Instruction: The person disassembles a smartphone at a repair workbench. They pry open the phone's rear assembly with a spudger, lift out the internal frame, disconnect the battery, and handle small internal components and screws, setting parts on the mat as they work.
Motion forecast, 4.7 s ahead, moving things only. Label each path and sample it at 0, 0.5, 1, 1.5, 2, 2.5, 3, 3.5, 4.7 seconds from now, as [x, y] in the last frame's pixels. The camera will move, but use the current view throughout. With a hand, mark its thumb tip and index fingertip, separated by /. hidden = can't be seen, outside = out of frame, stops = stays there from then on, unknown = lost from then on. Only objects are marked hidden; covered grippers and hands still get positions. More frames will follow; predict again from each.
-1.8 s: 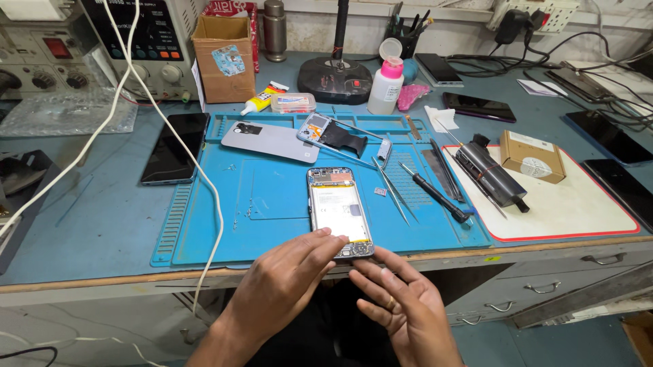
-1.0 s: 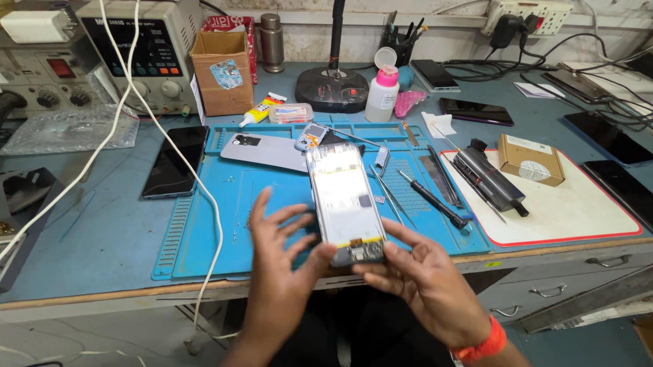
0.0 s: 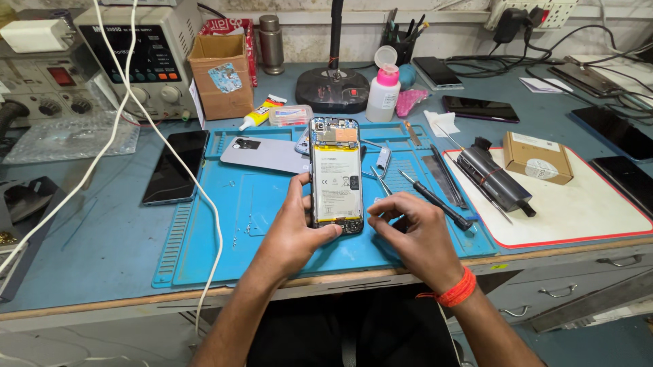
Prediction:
opened smartphone with exposed battery: [336, 176] [335, 177] [335, 176] [334, 177] [334, 178] [334, 177] [334, 178] [319, 166] [313, 161]
left hand: [341, 230]/[318, 178] [339, 230]/[317, 176] [340, 230]/[317, 179] [339, 232]/[316, 177] [337, 231]/[317, 176] [335, 232]/[317, 178] [341, 233]/[317, 177] [336, 217]/[296, 165] [345, 212]/[301, 170]
right hand: [371, 221]/[372, 210] [356, 216]/[363, 212] [363, 219]/[357, 213] [359, 231]/[357, 221] [355, 232]/[357, 221] [354, 234]/[357, 224] [355, 232]/[361, 224] [380, 198]/[376, 185] [360, 209]/[349, 209]

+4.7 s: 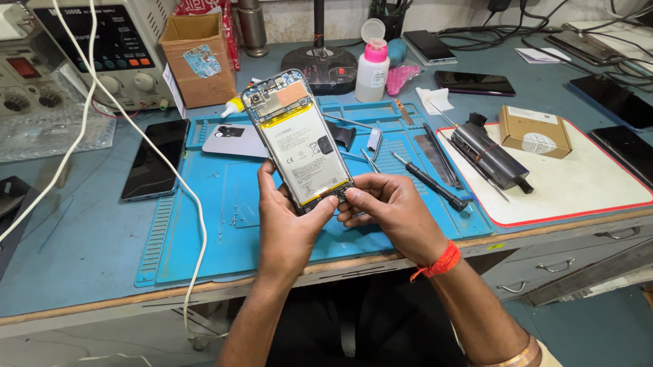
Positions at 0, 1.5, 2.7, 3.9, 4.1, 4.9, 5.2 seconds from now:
opened smartphone with exposed battery: [299, 143] [300, 148] [295, 147] [287, 150] [287, 151] [281, 150] [278, 152]
left hand: [334, 195]/[287, 153] [343, 203]/[296, 159] [339, 204]/[294, 160] [334, 202]/[285, 158] [335, 202]/[286, 161] [338, 200]/[280, 164] [341, 200]/[283, 170]

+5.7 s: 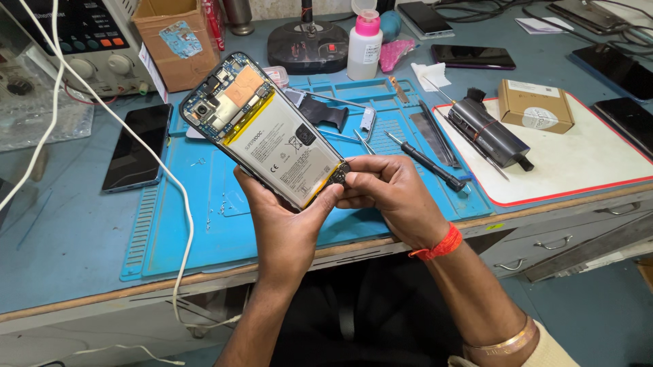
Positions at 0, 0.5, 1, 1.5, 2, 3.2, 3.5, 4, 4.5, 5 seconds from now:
opened smartphone with exposed battery: [267, 134] [265, 135] [268, 136] [268, 135] [268, 137] [282, 177] [287, 179] [295, 179] [269, 181] [301, 160]
left hand: [336, 185]/[276, 155] [336, 185]/[271, 155] [345, 176]/[274, 156] [341, 176]/[270, 153] [340, 180]/[269, 153] [283, 197]/[266, 161] [285, 201]/[269, 164] [295, 201]/[279, 165] [318, 216]/[247, 177] [332, 193]/[319, 162]
right hand: [352, 174]/[335, 168] [352, 176]/[338, 170] [354, 171]/[338, 165] [353, 172]/[339, 166] [359, 174]/[342, 167] [390, 165]/[361, 152] [394, 169]/[365, 154] [401, 166]/[371, 151] [402, 167]/[374, 149] [390, 140]/[379, 117]

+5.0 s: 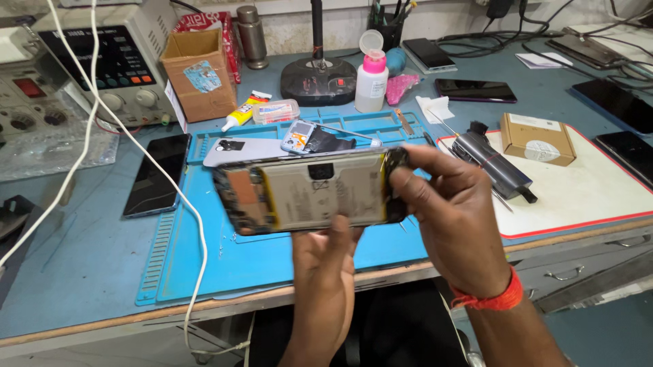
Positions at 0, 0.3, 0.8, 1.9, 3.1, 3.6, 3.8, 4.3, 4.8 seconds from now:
opened smartphone with exposed battery: [311, 191] [360, 192] [349, 254] [348, 220] [343, 184] [340, 186] stops
left hand: [340, 223]/[328, 191] [403, 273]/[409, 270] [337, 262]/[335, 237] [337, 232]/[333, 208] [327, 145]/[330, 124] [325, 146]/[328, 126] [324, 148]/[328, 129] [326, 149]/[329, 134] [317, 144]/[319, 126]
right hand: [396, 175]/[386, 151] [379, 170]/[375, 142] [352, 261]/[359, 236] [356, 230]/[358, 202] [342, 146]/[335, 132] [335, 146]/[333, 136] [333, 148]/[332, 138] [333, 153]/[332, 141] [332, 154]/[322, 126]

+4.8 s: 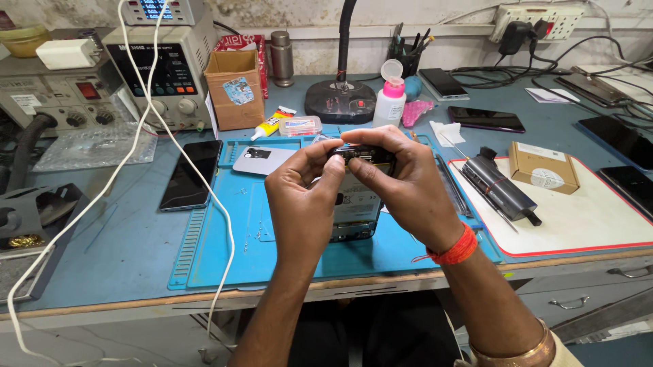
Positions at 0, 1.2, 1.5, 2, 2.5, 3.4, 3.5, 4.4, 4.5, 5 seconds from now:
opened smartphone with exposed battery: [355, 196] [358, 193] [371, 184] [367, 186] [350, 210] [359, 220] [362, 219] [356, 203] [347, 198] [377, 263]
small silver phone component: [387, 209] [387, 209] [387, 209] [387, 209] [382, 203] [372, 190] [377, 183] [402, 134] [397, 143] [430, 240]
left hand: [340, 156]/[341, 140] [341, 154]/[343, 137] [385, 198]/[335, 140] [386, 225]/[352, 148] [379, 246]/[335, 171] [381, 256]/[367, 204] [384, 253]/[372, 203] [367, 232]/[353, 174] [364, 213]/[356, 166] [382, 273]/[407, 250]
right hand: [352, 166]/[345, 141] [363, 154]/[354, 142] [393, 138]/[390, 137] [426, 162]/[396, 173] [390, 215]/[396, 206] [379, 186]/[380, 183] [387, 185]/[388, 181] [420, 134]/[420, 125] [407, 141]/[407, 132] [447, 245]/[449, 236]

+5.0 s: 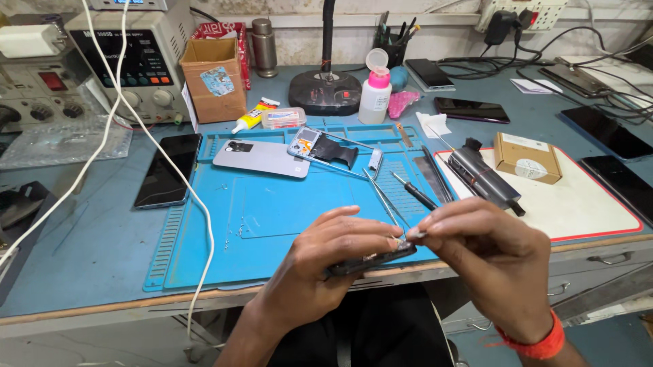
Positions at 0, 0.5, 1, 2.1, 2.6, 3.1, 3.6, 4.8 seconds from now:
opened smartphone with exposed battery: [362, 259] [358, 257] [354, 253] [350, 246] [348, 245] [344, 241] [340, 240] [343, 218]
small silver phone component: [414, 234] [418, 241] [406, 262] [394, 242] [389, 250] [399, 267] [406, 263] [383, 229]
left hand: [367, 269]/[392, 246] [354, 265]/[382, 250] [351, 265]/[387, 253] [354, 254]/[383, 236] [341, 261]/[383, 240] [368, 263]/[394, 255] [363, 263]/[391, 253] [332, 239]/[356, 209]
right hand: [431, 239]/[433, 231] [430, 249]/[433, 230] [419, 265]/[422, 251] [403, 261]/[398, 245] [404, 261]/[399, 245] [411, 277]/[414, 261] [425, 271]/[422, 262] [373, 262]/[382, 212]

